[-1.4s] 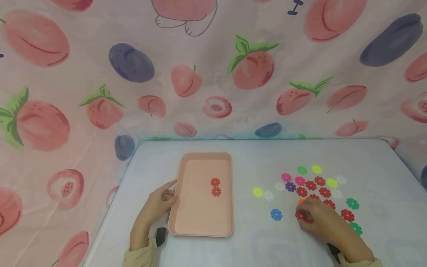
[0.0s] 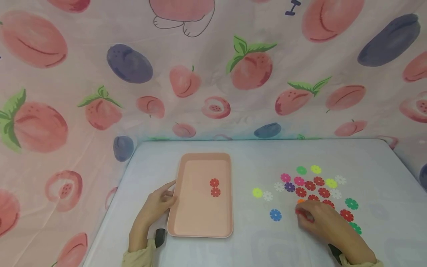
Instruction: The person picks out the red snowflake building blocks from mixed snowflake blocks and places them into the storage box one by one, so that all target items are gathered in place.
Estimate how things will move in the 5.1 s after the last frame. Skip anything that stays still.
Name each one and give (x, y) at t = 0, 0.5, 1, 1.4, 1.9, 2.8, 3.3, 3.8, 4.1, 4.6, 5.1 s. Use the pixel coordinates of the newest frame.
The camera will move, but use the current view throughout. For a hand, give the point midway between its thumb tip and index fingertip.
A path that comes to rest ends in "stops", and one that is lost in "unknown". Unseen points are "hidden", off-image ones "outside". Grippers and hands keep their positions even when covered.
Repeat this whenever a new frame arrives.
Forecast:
red snowflake block: (300, 212) (300, 210) (295, 206) (289, 203) (281, 199) (259, 192) (248, 191) (237, 192) (231, 192) (224, 195) (219, 197)
right hand: (296, 217) (299, 214) (294, 210) (288, 207) (280, 202) (260, 195) (248, 194) (237, 194) (231, 195) (224, 195) (219, 198)

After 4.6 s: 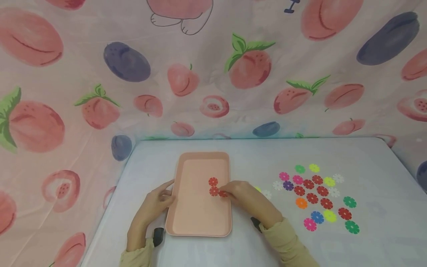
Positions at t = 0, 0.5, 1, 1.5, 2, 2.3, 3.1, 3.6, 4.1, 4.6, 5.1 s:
red snowflake block: (223, 194) (218, 196) (216, 198) (215, 199) (215, 201) stops
right hand: (223, 194) (218, 197) (216, 198) (214, 200) (214, 202) (215, 201) (214, 198) (221, 198) (231, 195) (243, 193) (258, 192)

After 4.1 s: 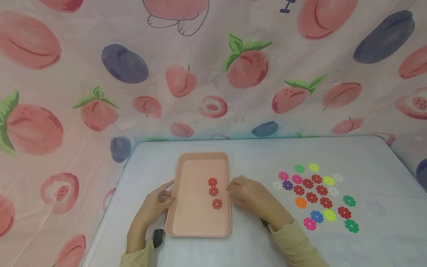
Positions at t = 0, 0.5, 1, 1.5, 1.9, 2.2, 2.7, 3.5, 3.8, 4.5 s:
right hand: (231, 196) (243, 193) (258, 192) (271, 191) (279, 191) (283, 191) (290, 190) (294, 191) stops

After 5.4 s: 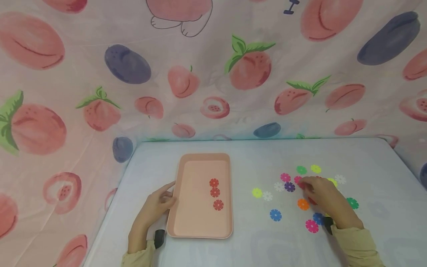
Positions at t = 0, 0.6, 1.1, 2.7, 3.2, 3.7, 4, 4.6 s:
red snowflake block: (302, 185) (294, 184) (286, 184) (252, 182) (241, 183) (233, 185) (228, 186) (218, 190)
right hand: (301, 190) (292, 186) (285, 186) (251, 184) (241, 185) (233, 187) (228, 188) (218, 192)

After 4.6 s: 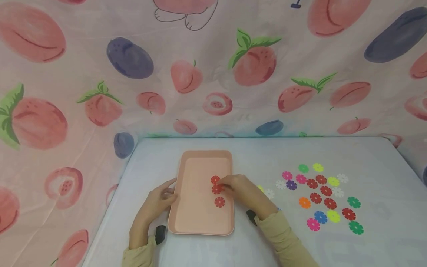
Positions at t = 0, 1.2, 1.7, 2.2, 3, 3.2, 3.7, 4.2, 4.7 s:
red snowflake block: (220, 187) (215, 193) (214, 194) (214, 197) stops
right hand: (220, 189) (213, 196) (213, 198) (213, 200) (214, 200) (214, 200) (215, 196) (220, 195) (226, 196)

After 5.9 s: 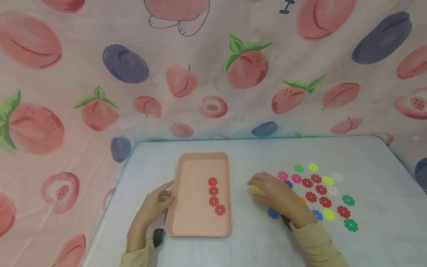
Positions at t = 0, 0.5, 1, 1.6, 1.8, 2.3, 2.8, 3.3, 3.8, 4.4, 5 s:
right hand: (251, 191) (261, 191) (274, 192) (287, 191) (291, 191) (299, 194) (304, 196) (308, 198) (308, 200) (308, 199) (310, 196)

